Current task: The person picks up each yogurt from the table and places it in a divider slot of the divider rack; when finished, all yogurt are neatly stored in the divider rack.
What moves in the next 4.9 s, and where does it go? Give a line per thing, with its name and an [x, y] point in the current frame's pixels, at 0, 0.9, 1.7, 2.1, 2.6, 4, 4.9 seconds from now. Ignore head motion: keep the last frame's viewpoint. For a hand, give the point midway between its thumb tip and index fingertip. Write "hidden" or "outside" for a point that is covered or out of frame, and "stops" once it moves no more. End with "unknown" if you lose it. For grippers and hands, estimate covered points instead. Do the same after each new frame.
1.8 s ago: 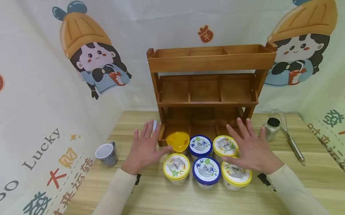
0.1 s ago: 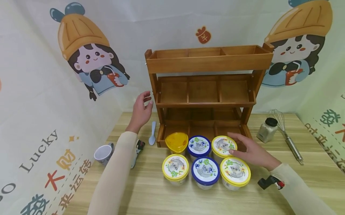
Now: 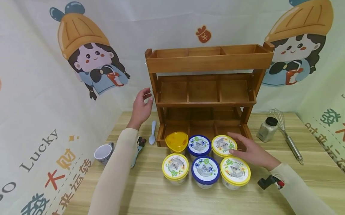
yogurt cup with yellow-rimmed lid: [224, 148] [223, 148] [227, 146] [231, 142] [234, 131] stops
right hand: [220, 140] [221, 143] [222, 141] [226, 137] [229, 127] [225, 128] [235, 131]

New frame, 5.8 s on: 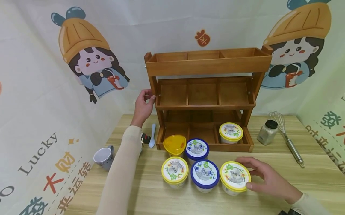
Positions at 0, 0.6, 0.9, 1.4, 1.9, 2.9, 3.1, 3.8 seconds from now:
yogurt cup with yellow-rimmed lid: [235, 178] [235, 177] [237, 172] [235, 149] [225, 131] [206, 123] [203, 125] [200, 128]
right hand: [231, 165] [228, 168] [230, 164] [230, 143] [219, 127] [203, 120] [200, 121] [196, 125]

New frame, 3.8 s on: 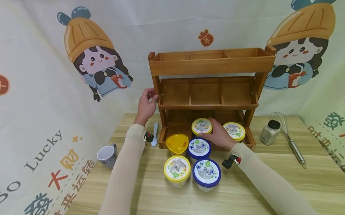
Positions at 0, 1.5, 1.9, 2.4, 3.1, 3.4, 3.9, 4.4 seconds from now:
yogurt cup with blue-rimmed lid: [199, 149] [199, 149] [199, 149] [198, 149] [200, 148] [202, 145] [202, 136] [200, 129]
right hand: [199, 124] [205, 135] [205, 141] [198, 143] [197, 143] [200, 140] [199, 132] [198, 125]

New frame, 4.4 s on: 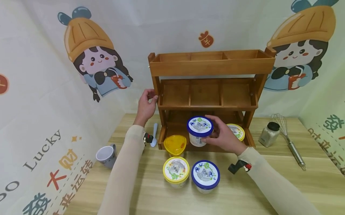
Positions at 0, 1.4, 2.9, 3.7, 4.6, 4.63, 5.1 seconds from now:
yogurt cup with blue-rimmed lid: [200, 130] [184, 122] [176, 124] [172, 127] stops
right hand: [197, 126] [182, 119] [175, 122] [173, 125] [180, 122] [181, 122] [189, 134]

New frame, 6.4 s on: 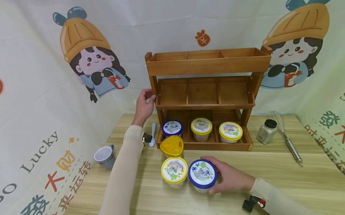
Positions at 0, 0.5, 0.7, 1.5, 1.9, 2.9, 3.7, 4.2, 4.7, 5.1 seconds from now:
yogurt cup with blue-rimmed lid: [203, 175] [203, 173] [204, 170] [214, 149] [222, 125] [237, 89] stops
right hand: [198, 168] [197, 166] [199, 163] [208, 144] [215, 121] [230, 90] [230, 92] [235, 95] [235, 111] [221, 125]

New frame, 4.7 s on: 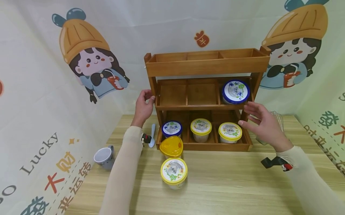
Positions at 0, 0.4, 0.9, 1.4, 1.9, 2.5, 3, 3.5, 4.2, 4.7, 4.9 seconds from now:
yogurt cup with yellow-rimmed lid: [174, 173] [174, 173] [174, 173] [174, 173] [173, 173] [173, 176] [183, 174] [193, 160] [202, 126] [203, 101] [202, 95]
right hand: [234, 111] [221, 125] [198, 143] [181, 159] [174, 166] [173, 169] [182, 167] [190, 153] [198, 124] [199, 102] [198, 96]

